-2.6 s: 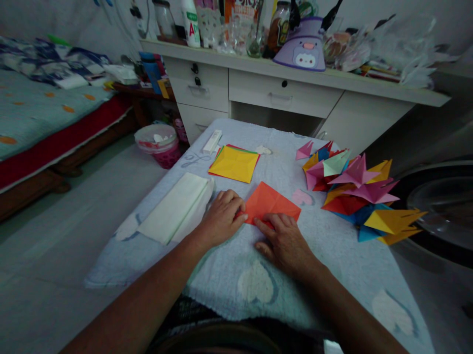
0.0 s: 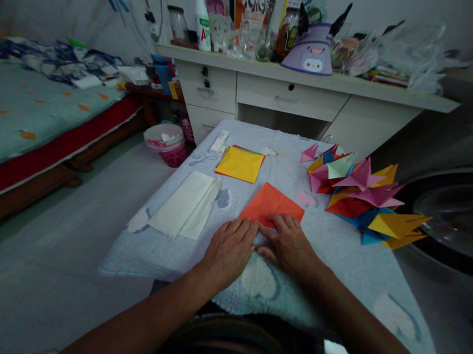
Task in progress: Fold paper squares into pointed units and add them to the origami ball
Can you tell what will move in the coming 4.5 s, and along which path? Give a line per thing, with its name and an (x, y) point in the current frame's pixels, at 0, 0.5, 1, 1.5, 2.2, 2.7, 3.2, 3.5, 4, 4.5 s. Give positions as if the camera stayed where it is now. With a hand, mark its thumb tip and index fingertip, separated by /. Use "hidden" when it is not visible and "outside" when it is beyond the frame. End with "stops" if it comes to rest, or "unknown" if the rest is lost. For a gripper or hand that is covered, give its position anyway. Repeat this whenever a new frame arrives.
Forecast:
left hand: (252, 243)/(258, 226) (255, 245)/(258, 227) (263, 250)/(267, 226) (267, 248)/(271, 229) stops
right hand: (256, 249)/(256, 223) (270, 253)/(267, 227) (276, 255)/(273, 227) (276, 255)/(273, 229) (288, 258)/(286, 233) (298, 250)/(294, 237) (291, 218)/(292, 225) (291, 218)/(290, 227) (290, 220)/(290, 224) (284, 234)/(269, 225)

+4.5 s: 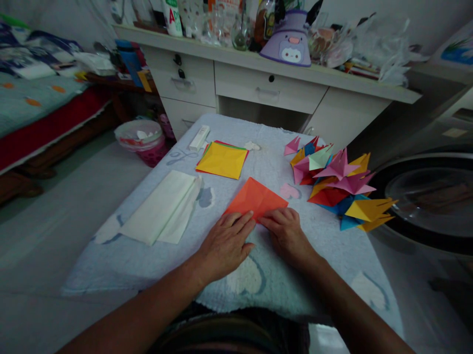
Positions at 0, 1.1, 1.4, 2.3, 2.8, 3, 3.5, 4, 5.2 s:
orange folded paper square: (255, 202) (256, 203) (256, 201) (270, 203) (273, 208) (275, 215) (267, 205) (263, 205) (260, 206)
left hand: (252, 243)/(256, 223) (250, 244)/(255, 224) (252, 238)/(259, 223) (257, 211)/(258, 211) (252, 211)/(257, 213) (248, 211)/(258, 216) (238, 218)/(257, 208) (246, 217)/(250, 193) (237, 207)/(239, 189)
right hand: (269, 228)/(255, 221) (281, 229)/(276, 225) (276, 224)/(269, 221) (290, 213)/(292, 194) (290, 214)/(289, 200) (290, 218)/(287, 209) (286, 218)/(283, 217) (281, 222)/(276, 218) (277, 227)/(273, 228)

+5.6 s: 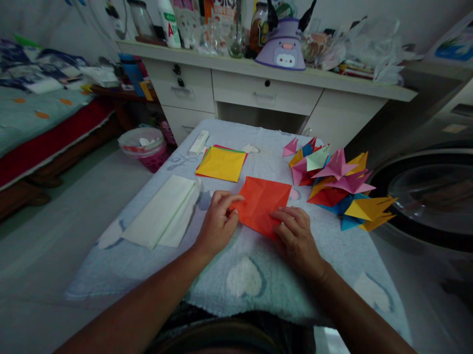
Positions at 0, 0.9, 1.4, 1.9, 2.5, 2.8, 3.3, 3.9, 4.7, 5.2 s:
left hand: (234, 211)/(243, 200) (235, 221)/(239, 221) (234, 218)/(238, 220) (233, 219)/(237, 222) (232, 215)/(234, 219) (233, 214)/(233, 218) (232, 215)/(233, 218) (232, 214)/(232, 218) (233, 215)/(231, 217) (230, 212)/(231, 217)
right hand: (275, 231)/(273, 235) (271, 231)/(266, 229) (273, 225)/(269, 227) (273, 219)/(272, 222) (272, 214)/(276, 221) (275, 211)/(277, 219) (274, 209)/(277, 219) (273, 211)/(277, 219) (270, 216)/(261, 214) (252, 233)/(244, 218)

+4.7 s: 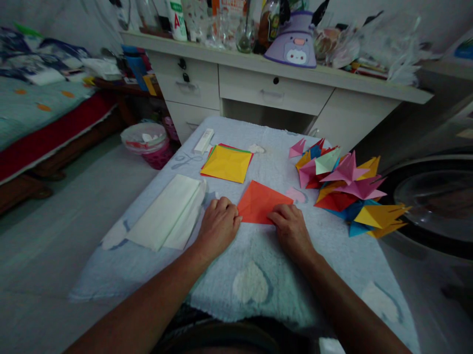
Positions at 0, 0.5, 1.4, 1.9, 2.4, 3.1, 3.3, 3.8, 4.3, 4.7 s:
left hand: (238, 217)/(236, 219) (235, 215)/(237, 219) (231, 217)/(232, 218) (223, 224)/(238, 216) (231, 237)/(236, 222) (242, 239)/(253, 222) (250, 245)/(255, 226) stops
right hand: (275, 219)/(266, 217) (257, 237)/(249, 220) (245, 247)/(242, 221) (242, 248)/(241, 221) (243, 248)/(243, 220) (250, 250)/(251, 224) (258, 252)/(259, 225) (277, 250)/(277, 225) (288, 242)/(287, 227) (279, 220)/(282, 217)

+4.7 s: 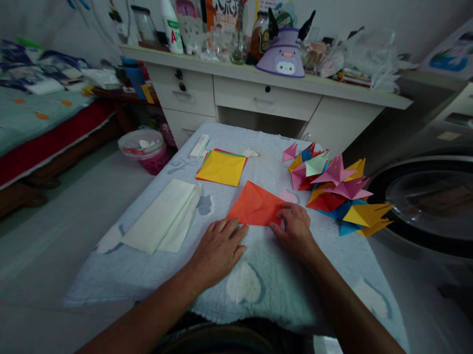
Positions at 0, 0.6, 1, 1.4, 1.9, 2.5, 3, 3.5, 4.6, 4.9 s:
orange folded paper square: (256, 206) (258, 206) (262, 208) (263, 212) (257, 216) (253, 216) stops
left hand: (242, 246)/(248, 229) (265, 230)/(269, 231) (246, 237)/(256, 240) (231, 224)/(239, 226) (231, 232)/(235, 235) (225, 228)/(226, 232) (221, 231)/(225, 232) (221, 233)/(224, 230) (221, 227)/(222, 232) (221, 227)/(223, 231)
right hand: (273, 222)/(276, 218) (273, 228)/(274, 228) (288, 219)/(280, 208) (284, 226)/(278, 225) (268, 237)/(261, 234) (261, 243)/(257, 243) (261, 239)/(260, 239) (262, 237)/(261, 237) (267, 229)/(273, 236) (268, 229)/(273, 235)

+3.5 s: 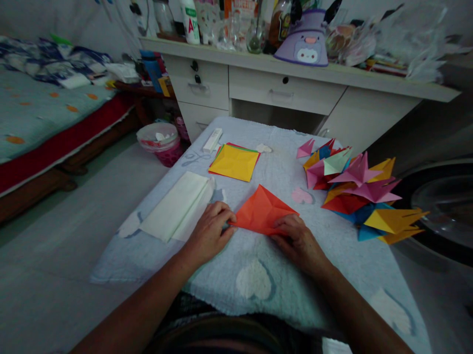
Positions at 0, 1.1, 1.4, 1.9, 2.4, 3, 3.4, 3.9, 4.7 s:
left hand: (232, 227)/(235, 225) (232, 222)/(233, 226) (232, 222)/(234, 226) (258, 252)/(268, 240) (257, 253)/(264, 236) (258, 253)/(265, 236) (259, 252)/(264, 237) (253, 258)/(261, 237) (244, 258)/(252, 247)
right hand: (273, 235)/(272, 235) (279, 227)/(285, 235) (280, 227)/(285, 234) (279, 225)/(285, 233) (280, 226)/(286, 226) (282, 224)/(284, 219) (273, 239)/(259, 233) stops

